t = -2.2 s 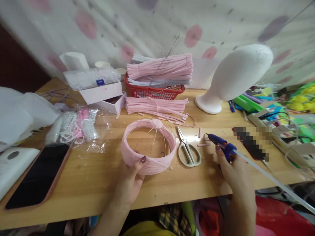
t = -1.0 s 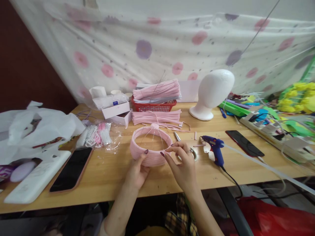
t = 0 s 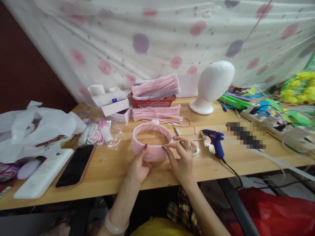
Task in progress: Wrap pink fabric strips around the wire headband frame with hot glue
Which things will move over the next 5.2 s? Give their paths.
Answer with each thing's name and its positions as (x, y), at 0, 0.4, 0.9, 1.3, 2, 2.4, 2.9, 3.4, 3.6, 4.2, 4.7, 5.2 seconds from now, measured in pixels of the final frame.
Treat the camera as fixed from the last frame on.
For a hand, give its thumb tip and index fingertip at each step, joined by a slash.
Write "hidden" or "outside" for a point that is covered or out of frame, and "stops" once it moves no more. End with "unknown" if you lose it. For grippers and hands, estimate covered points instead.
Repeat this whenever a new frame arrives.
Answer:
right hand: (169, 146)/(167, 148) (167, 145)/(170, 143) (182, 149)/(180, 147) (187, 145)/(188, 146) (196, 141)/(195, 131) (208, 128)/(203, 130) (166, 144)/(172, 138) (177, 122)/(178, 134) (176, 119)/(176, 134) (188, 111)/(181, 113) (183, 114)/(183, 121) (181, 124)/(180, 113)

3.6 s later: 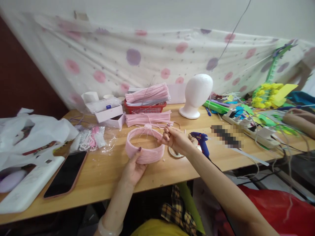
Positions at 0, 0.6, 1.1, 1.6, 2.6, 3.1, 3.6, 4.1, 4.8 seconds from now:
left hand: (142, 150)/(140, 145) (142, 151)/(139, 146) (142, 152)/(139, 146) (142, 152)/(138, 146) (142, 152)/(140, 146) (142, 152)/(138, 145) (142, 155)/(137, 156) (142, 152)/(138, 157) (143, 155)/(137, 159)
right hand: (166, 123)/(166, 136) (176, 115)/(170, 118) (172, 118)/(173, 124) (171, 127)/(170, 117) (178, 129)/(166, 121) unknown

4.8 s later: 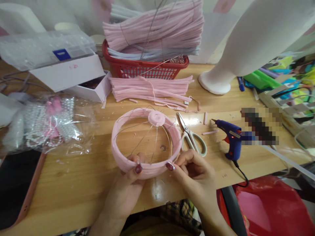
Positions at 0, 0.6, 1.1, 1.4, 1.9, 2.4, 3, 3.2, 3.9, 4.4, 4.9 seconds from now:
pink wrapped wire headband frame: (146, 144) (146, 143) (147, 142) (147, 142) (146, 142) (146, 142) (145, 142) (145, 142) (142, 139) (133, 140) (131, 140)
left hand: (141, 167)/(131, 166) (139, 166)/(135, 167) (140, 166)/(136, 164) (142, 164)/(135, 168) (141, 165)/(134, 168) (139, 163)/(133, 168) (134, 159)/(132, 164) (134, 159)/(133, 163) (147, 167)/(142, 153) (142, 159)/(135, 142) (135, 150)/(125, 141)
right hand: (169, 162)/(177, 171) (168, 161)/(177, 170) (168, 160)/(176, 171) (172, 165)/(174, 169) (171, 168)/(165, 161) (170, 172)/(163, 161) (162, 176)/(161, 157) (162, 177)/(162, 158) (161, 172)/(157, 154) (150, 176)/(142, 157) (224, 149)/(227, 168)

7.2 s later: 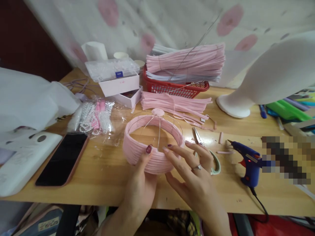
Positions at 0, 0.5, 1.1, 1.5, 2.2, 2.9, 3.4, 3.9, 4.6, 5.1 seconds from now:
pink wrapped wire headband frame: (154, 144) (154, 151) (157, 149) (158, 147) (161, 143) (172, 148) (174, 150) (178, 148) (179, 153) (175, 150)
left hand: (152, 146)/(151, 140) (153, 153)/(155, 147) (154, 151)/(156, 147) (156, 153)/(156, 149) (157, 164)/(158, 161) (146, 166)/(153, 156) (155, 142)/(160, 145) (161, 141)/(168, 144) (178, 143)/(173, 148) (191, 146)/(180, 162)
right hand: (172, 165)/(164, 153) (169, 175)/(162, 163) (172, 172)/(166, 160) (172, 172)/(166, 160) (182, 164)/(179, 151) (197, 169)/(194, 158) (196, 170)/(191, 160) (198, 168)/(196, 157) (201, 171)/(195, 161) (197, 170)/(192, 159)

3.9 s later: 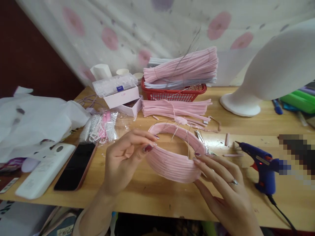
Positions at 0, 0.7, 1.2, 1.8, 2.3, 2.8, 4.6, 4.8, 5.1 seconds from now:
pink wrapped wire headband frame: (174, 152) (176, 157) (173, 153) (179, 145) (180, 147) (171, 152) (166, 156) stops
left hand: (153, 145)/(159, 148) (172, 147)/(170, 152) (172, 148)/(167, 164) (105, 137)/(105, 138) (119, 136)/(117, 120) (118, 121)/(121, 131) (109, 169)/(117, 156) unknown
right hand: (200, 172)/(193, 160) (202, 176)/(192, 164) (198, 175)/(190, 162) (203, 168)/(208, 153) (204, 169)/(204, 157) (192, 178)/(187, 167) (173, 110)/(177, 109) (176, 113)/(177, 108) (182, 114)/(183, 109)

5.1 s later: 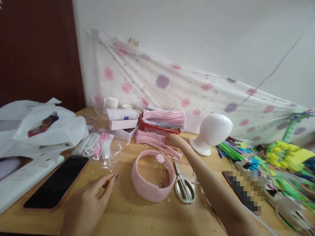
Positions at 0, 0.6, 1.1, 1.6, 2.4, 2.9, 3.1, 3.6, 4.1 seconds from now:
pink wrapped wire headband frame: (153, 175) (153, 175) (153, 175) (153, 175) (155, 173) (146, 166) (145, 167) (144, 169) (144, 170)
single pink fuzzy strip: hidden hidden hidden hidden (187, 181) (186, 171) (169, 167) (157, 167) (156, 167)
left hand: (112, 182)/(114, 177) (113, 182)/(121, 179) (127, 164)/(133, 162) (135, 198)/(141, 199) (149, 165)/(153, 157) (136, 158)/(137, 154) (141, 164)/(138, 160) (139, 157)/(138, 165) (137, 157)/(136, 167)
right hand: (164, 145)/(165, 142) (166, 143)/(166, 140) (177, 135)/(177, 133) unknown

